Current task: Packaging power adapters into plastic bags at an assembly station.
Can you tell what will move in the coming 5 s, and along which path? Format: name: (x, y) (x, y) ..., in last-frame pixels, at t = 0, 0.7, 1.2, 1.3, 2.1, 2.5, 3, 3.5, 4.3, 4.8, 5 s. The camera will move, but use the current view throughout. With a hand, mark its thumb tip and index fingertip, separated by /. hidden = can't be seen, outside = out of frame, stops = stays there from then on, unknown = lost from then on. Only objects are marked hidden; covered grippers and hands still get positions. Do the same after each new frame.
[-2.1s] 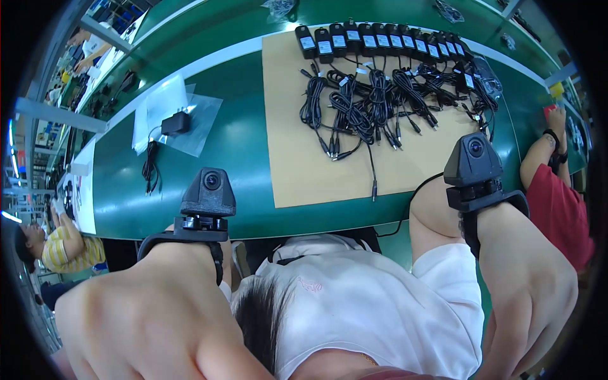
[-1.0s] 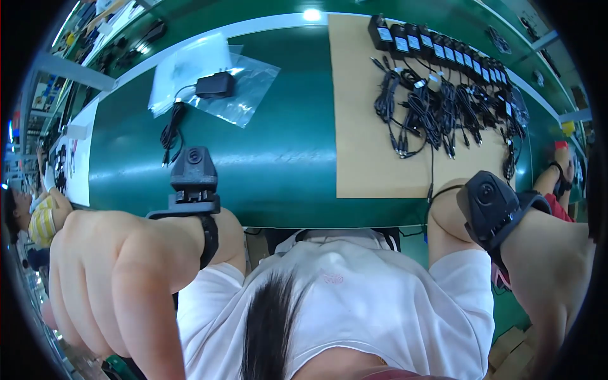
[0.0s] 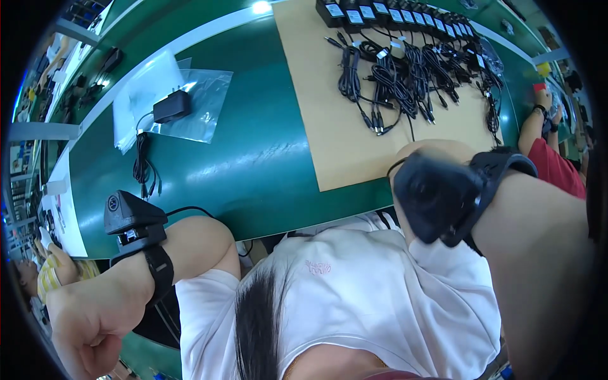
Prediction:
black power adapter with cable: (331, 11) (331, 11) (331, 11) (331, 11) (331, 11) (331, 11) (331, 11) (331, 11) (296, 38) (208, 98) (230, 106)
left hand: (77, 359)/(102, 367) (85, 365)/(99, 358) outside/(125, 365) outside/(138, 379) (395, 347)/(376, 314) (229, 364)/(218, 341) (128, 330)/(117, 320) (88, 136)/(72, 112) (240, 66)/(278, 61) (164, 80)/(160, 71) (192, 78)/(191, 76)
right hand: (573, 249)/(566, 234) (575, 237)/(567, 213) unknown

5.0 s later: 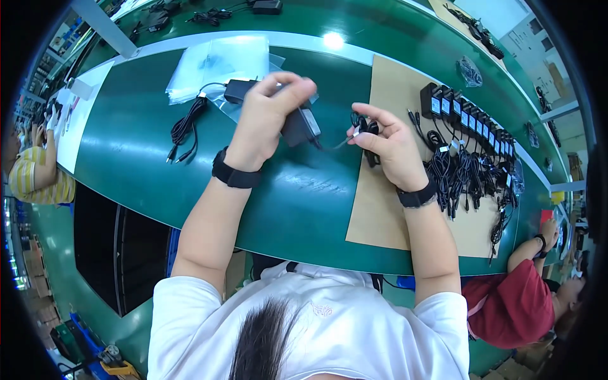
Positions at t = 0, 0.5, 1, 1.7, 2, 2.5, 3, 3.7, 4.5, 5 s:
black power adapter with cable: (298, 123) (271, 99) (273, 92) (325, 131) (327, 140) (302, 123) (323, 131) (382, 93) (392, 94) (380, 103)
clear plastic bag: (270, 111) (270, 111) (270, 111) (270, 111) (270, 111) (270, 111) (270, 111) (283, 93) (311, 96) (314, 120)
left hand: (302, 83)/(297, 80) (231, 66)/(260, 71) (283, 80)/(273, 68) (350, 135)/(328, 104) (354, 143)/(335, 116) (330, 128)/(302, 90) (353, 143)/(324, 107) (285, 114)/(279, 110) (325, 119)/(321, 116) (361, 150)/(338, 149)
right hand: (354, 141)/(351, 111) (357, 157)/(344, 145) (362, 171)/(343, 147) (355, 131)/(347, 103) (343, 156)/(353, 100) (362, 114)/(336, 124) (345, 147)/(330, 130) (387, 106)/(381, 98) (399, 105)/(393, 96) (387, 111)/(379, 101)

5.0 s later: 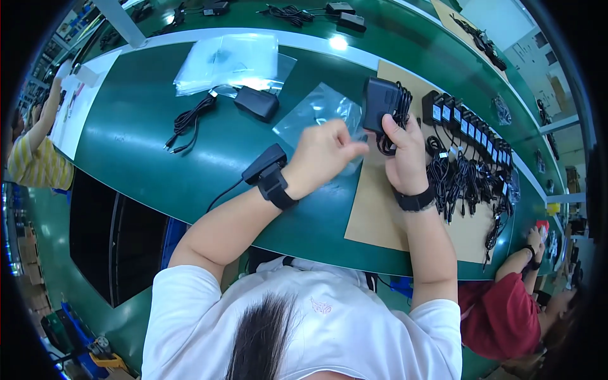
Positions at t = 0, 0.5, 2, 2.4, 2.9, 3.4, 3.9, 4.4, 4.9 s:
black power adapter with cable: (382, 105) (369, 163) (326, 82) (320, 97) (319, 107) (282, 89) (280, 85) (338, 107) (343, 115)
clear plastic bag: (318, 119) (313, 122) (333, 77) (337, 96) (337, 110) (324, 86) (329, 73) (360, 92) (340, 97)
left hand: (362, 150)/(340, 148) (345, 121)/(343, 120) (381, 153)/(388, 143) (326, 80)/(332, 85) (342, 113)/(346, 103) (309, 86)/(312, 75) (306, 87)/(306, 74) (332, 98)/(320, 77) (318, 90)/(329, 100)
right hand: (389, 113)/(381, 104) (370, 175)/(375, 139) (338, 104)/(354, 64) (341, 117)/(334, 91) (333, 125)/(335, 104) (366, 100)/(370, 72) (392, 91)/(376, 83) (357, 108)/(352, 100) (358, 98)/(341, 98)

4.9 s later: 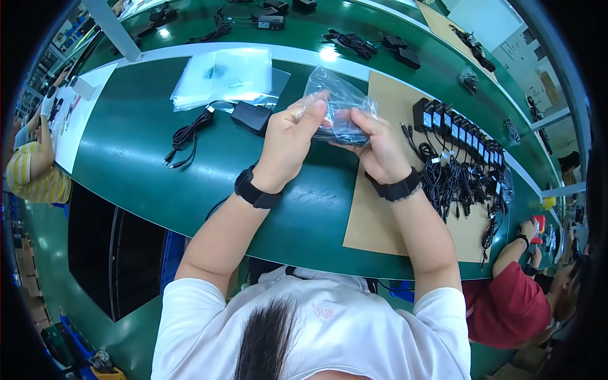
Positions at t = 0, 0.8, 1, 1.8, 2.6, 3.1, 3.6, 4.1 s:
black power adapter with cable: (340, 125) (360, 75) (390, 80) (495, 114) stops
clear plastic bag: (339, 109) (354, 58) (436, 42) (495, 114) stops
black power adapter with cable: (409, 58) (409, 58) (409, 58) (399, 66) (412, 106) (488, 80) (488, 149) (470, 139)
black power adapter with cable: (394, 43) (394, 43) (394, 43) hidden (373, 131) hidden hidden hidden
left hand: (318, 102)/(328, 111) (290, 94)/(292, 87) (299, 101)/(294, 89) (288, 103)/(287, 101) (390, 113)/(385, 109) (414, 108)/(405, 98) (426, 135)/(425, 87) (431, 106)/(420, 91)
right hand: (355, 109)/(339, 109) (379, 67)/(366, 56) (447, 53)/(440, 44) (400, 52)/(404, 55) (419, 129)/(415, 125) (493, 118)/(489, 101) (502, 170)/(494, 150) (484, 145)/(476, 131)

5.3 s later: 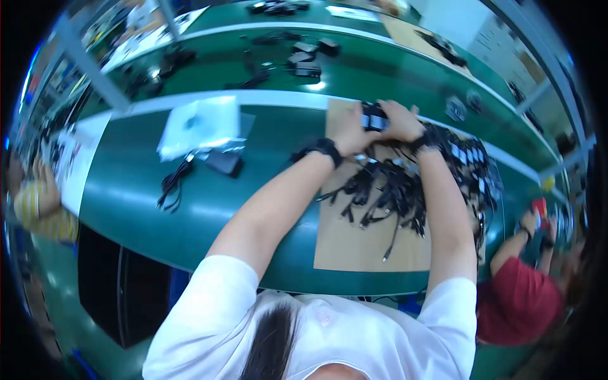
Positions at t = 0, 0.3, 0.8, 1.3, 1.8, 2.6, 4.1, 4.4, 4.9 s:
black power adapter with cable: (223, 161) (223, 161) (229, 157) (225, 134) (185, 122) (183, 118) stops
black power adapter with cable: (307, 70) (307, 70) (307, 70) (307, 70) (307, 70) hidden (335, 176) (368, 177) (368, 160)
black power adapter with cable: (301, 59) (301, 59) (301, 59) (301, 59) (301, 59) hidden hidden (403, 200) hidden
left hand: (378, 135)/(359, 99) (378, 135)/(362, 101) (212, 137)/(208, 113) (192, 124)/(192, 128) (172, 132)/(176, 129) (203, 153)/(198, 140) (318, 146)/(339, 151) (342, 176)/(389, 158) (394, 185)/(362, 148)
right hand: (377, 137)/(379, 101) (394, 131)/(392, 91) (243, 167)/(229, 138) (226, 148)/(223, 121) (192, 127)/(185, 115) (328, 67)/(328, 51) (326, 235)/(326, 228) (389, 236)/(380, 228) (376, 190)/(380, 142)

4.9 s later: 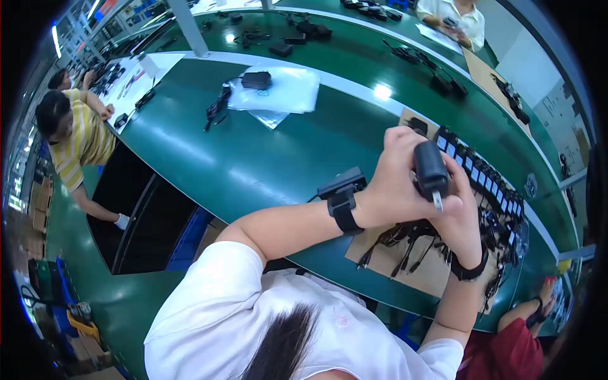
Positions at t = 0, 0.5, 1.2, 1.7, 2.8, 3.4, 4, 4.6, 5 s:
black power adapter with cable: (430, 169) (426, 133) (547, 244) (504, 255) (498, 288) (484, 277) (492, 286) stops
black power adapter with cable: hidden hidden (544, 281) (479, 290) (470, 301) (481, 283) (487, 286) (489, 280) (489, 280)
left hand: (451, 196)/(434, 154) (475, 169)/(444, 120) (465, 227)/(473, 171) (466, 231)/(474, 206) (466, 293)/(480, 294) (474, 277)/(479, 279) (485, 282)/(487, 281) (494, 267)/(505, 266) (386, 137)/(391, 125)
right hand: (431, 198)/(446, 155) (462, 187)/(436, 158) (549, 251)/(549, 223) (496, 268)/(503, 261) (511, 277)/(506, 274) (500, 269)/(498, 268) (510, 281)/(509, 273) (509, 293)/(510, 286) (515, 272)/(516, 265)

